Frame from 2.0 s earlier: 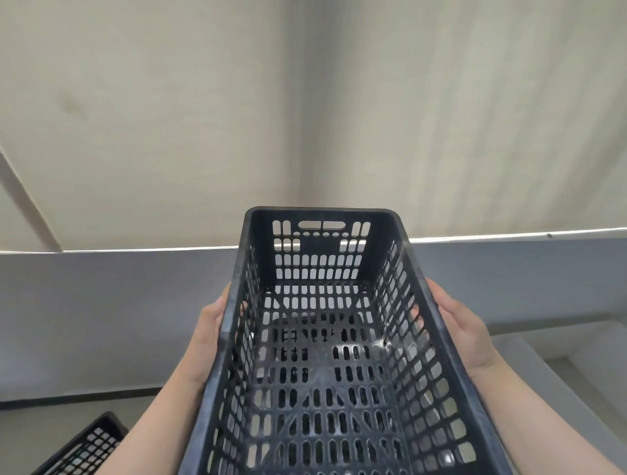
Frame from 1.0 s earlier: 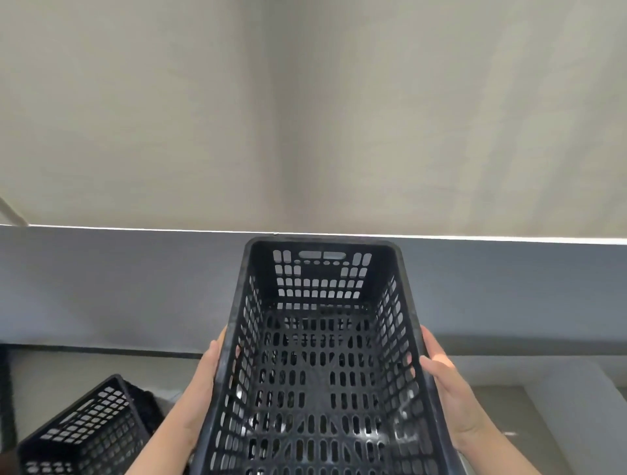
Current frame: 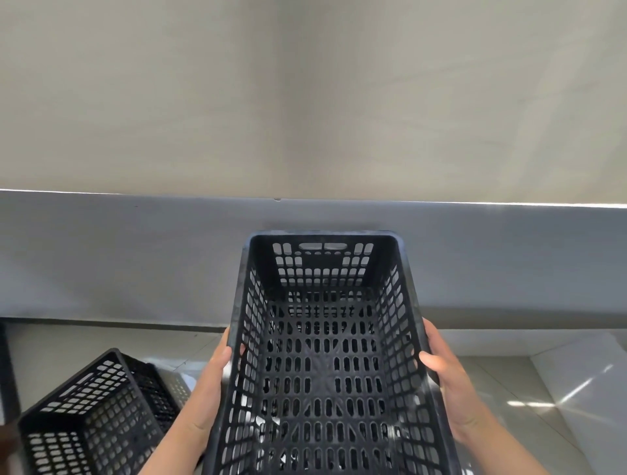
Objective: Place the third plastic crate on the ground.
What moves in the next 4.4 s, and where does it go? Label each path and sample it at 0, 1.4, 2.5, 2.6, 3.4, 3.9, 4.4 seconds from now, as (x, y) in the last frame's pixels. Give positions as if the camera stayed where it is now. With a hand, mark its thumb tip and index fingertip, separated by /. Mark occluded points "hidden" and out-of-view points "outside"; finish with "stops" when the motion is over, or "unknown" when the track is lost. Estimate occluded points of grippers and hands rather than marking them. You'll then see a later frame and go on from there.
black perforated plastic crate: (325, 360) (324, 371) (328, 373) (327, 373) (328, 368) (326, 370) (325, 374)
left hand: (232, 334)/(240, 322) (250, 344)/(235, 317) (242, 335)/(236, 314) (241, 334)/(236, 313) (243, 337)/(237, 318) (245, 354)/(237, 332) (242, 353)/(242, 333)
right hand: (415, 356)/(404, 320) (406, 344)/(411, 313) (409, 351)/(413, 316) (409, 350)/(413, 316) (414, 341)/(416, 312) (404, 346)/(408, 316) (397, 350)/(406, 313)

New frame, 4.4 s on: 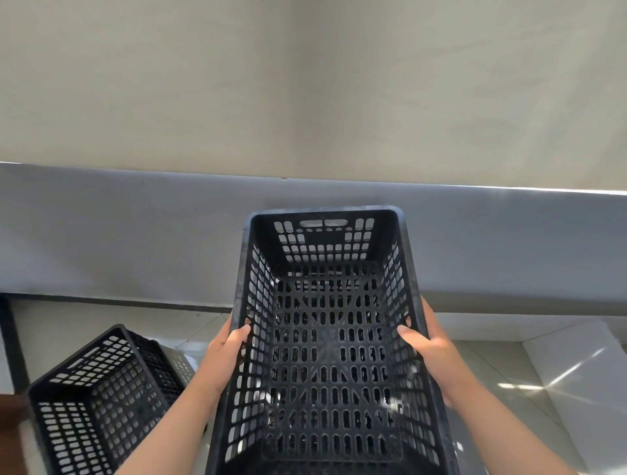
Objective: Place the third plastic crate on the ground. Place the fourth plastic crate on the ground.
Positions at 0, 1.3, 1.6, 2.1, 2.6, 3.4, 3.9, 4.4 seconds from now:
black perforated plastic crate: (327, 345) (326, 350) (327, 361) (316, 353) (316, 353) (316, 353) hidden hidden
left hand: (248, 323)/(247, 306) (252, 320)/(234, 291) (247, 318)/(232, 287) (242, 298)/(235, 257) (54, 397)/(62, 332) outside outside outside
right hand: (397, 323)/(406, 290) (404, 325)/(418, 294) (409, 325)/(428, 290) (459, 283)/(463, 241) (379, 293)/(373, 239) outside outside outside

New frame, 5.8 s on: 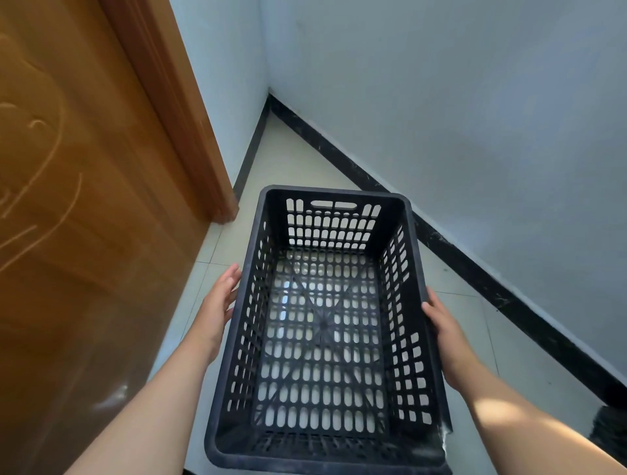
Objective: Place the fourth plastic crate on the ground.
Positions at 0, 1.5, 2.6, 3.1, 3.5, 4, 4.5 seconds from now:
black plastic crate with chipped rim: (326, 323) (465, 40) hidden hidden hidden hidden hidden
left hand: (230, 275)/(245, 264) outside unknown
right hand: (421, 301)/(419, 287) outside unknown

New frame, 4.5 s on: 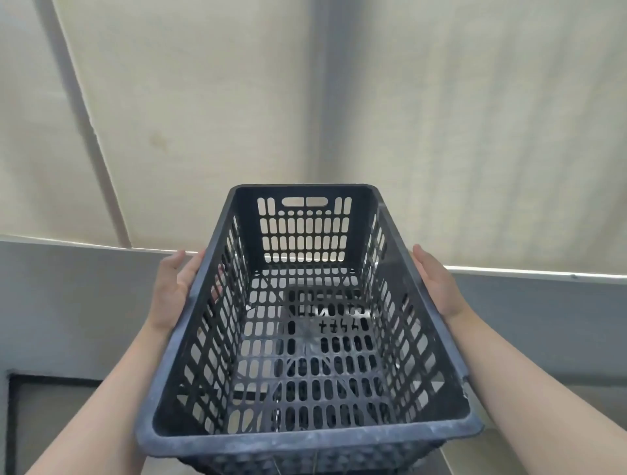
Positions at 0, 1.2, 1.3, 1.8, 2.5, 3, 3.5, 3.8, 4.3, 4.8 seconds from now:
black plastic crate with chipped rim: (308, 323) (350, 309) (354, 310) (353, 314) (355, 315) (350, 313) (348, 315) (347, 317) stops
left hand: (188, 247)/(225, 252) (268, 234)/(289, 256) (287, 243)/(291, 266) (285, 260)/(306, 267) (284, 262)/(305, 274) (276, 261)/(297, 267) (281, 266)/(294, 265) (283, 271)/(286, 259) (303, 282)/(288, 250) (300, 286)/(288, 251)
right hand: (413, 242)/(389, 244) (438, 272)/(419, 269) (440, 273)/(418, 276) (430, 278)/(407, 282) (429, 276)/(410, 280) (419, 267)/(402, 271) (415, 272)/(401, 273) (417, 281)/(404, 276) (396, 292)/(404, 260) (398, 293)/(402, 264)

